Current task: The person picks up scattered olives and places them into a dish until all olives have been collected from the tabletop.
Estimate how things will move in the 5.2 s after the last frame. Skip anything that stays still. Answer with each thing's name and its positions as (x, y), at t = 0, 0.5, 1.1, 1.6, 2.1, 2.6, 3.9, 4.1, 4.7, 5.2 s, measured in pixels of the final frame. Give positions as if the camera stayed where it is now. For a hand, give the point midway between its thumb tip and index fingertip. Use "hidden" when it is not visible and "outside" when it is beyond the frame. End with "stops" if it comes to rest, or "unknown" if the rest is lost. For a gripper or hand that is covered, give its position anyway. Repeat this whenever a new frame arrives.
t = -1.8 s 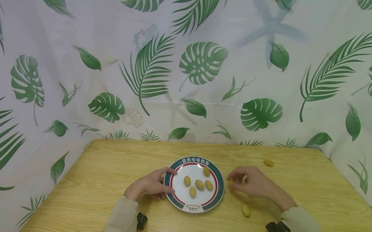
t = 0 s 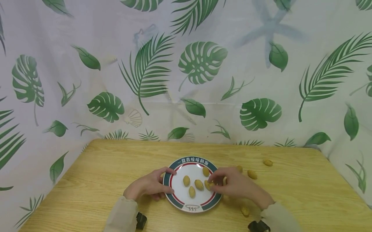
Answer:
right hand: (213, 180) (210, 181) (210, 183) (210, 185) (210, 185) (212, 182) (227, 182) (231, 183) (240, 190) (244, 195)

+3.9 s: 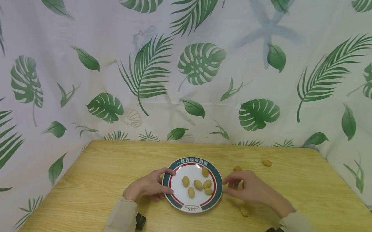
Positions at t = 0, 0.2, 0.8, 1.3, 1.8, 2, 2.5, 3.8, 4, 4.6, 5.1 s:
yellow-green olive: (244, 211) (244, 211) (244, 211) (244, 211) (244, 211) (243, 209) (243, 208) (240, 200) (238, 197) (228, 187) (220, 183)
right hand: (226, 182) (230, 183) (239, 190) (243, 195) (244, 199) (244, 200) (242, 200) (242, 192) (239, 189) (230, 181) (222, 178)

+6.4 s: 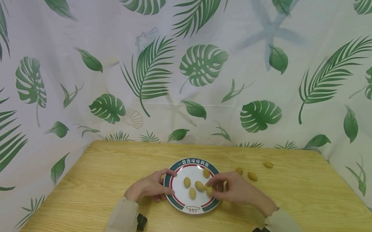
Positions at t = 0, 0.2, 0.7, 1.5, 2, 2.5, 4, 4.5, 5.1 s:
yellow-green olive: (209, 190) (208, 192) (206, 196) (205, 197) (201, 196) stops
right hand: (212, 185) (211, 187) (209, 191) (208, 192) (211, 189) (217, 184) (237, 175) (243, 172) (248, 169)

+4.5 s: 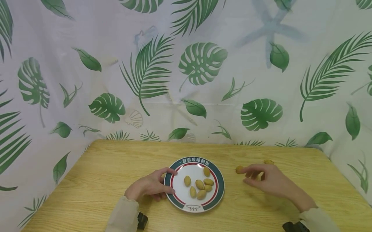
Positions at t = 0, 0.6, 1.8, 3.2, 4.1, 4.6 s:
yellow-green olive: (253, 175) (253, 175) (252, 174) (246, 173) (231, 171) (224, 169)
right hand: (243, 171) (249, 168) (249, 170) (244, 169) (232, 167) (225, 166)

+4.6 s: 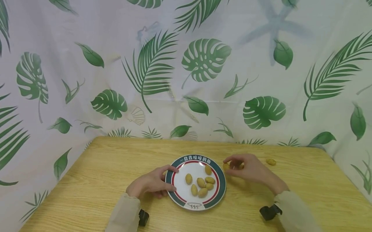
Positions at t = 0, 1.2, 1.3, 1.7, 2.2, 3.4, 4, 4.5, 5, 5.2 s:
yellow-green olive: (226, 166) (212, 168) (211, 168) (206, 170) (202, 173) stops
right hand: (227, 163) (214, 165) (213, 165) (209, 167) (208, 168) (222, 162) (231, 163) (236, 163) (240, 165) (241, 165)

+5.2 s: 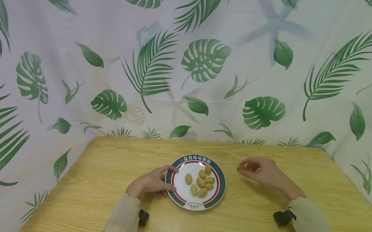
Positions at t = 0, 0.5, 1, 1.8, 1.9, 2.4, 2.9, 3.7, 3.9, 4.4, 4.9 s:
brownish-yellow olive: (241, 168) (241, 168) (239, 167) (238, 167) (237, 166) (233, 163) (227, 162) (219, 161) (217, 161) (212, 162) (207, 162)
right hand: (240, 165) (241, 163) (239, 163) (238, 163) (237, 163) (234, 160) (228, 159) (220, 159) (219, 159) (215, 159) (209, 159)

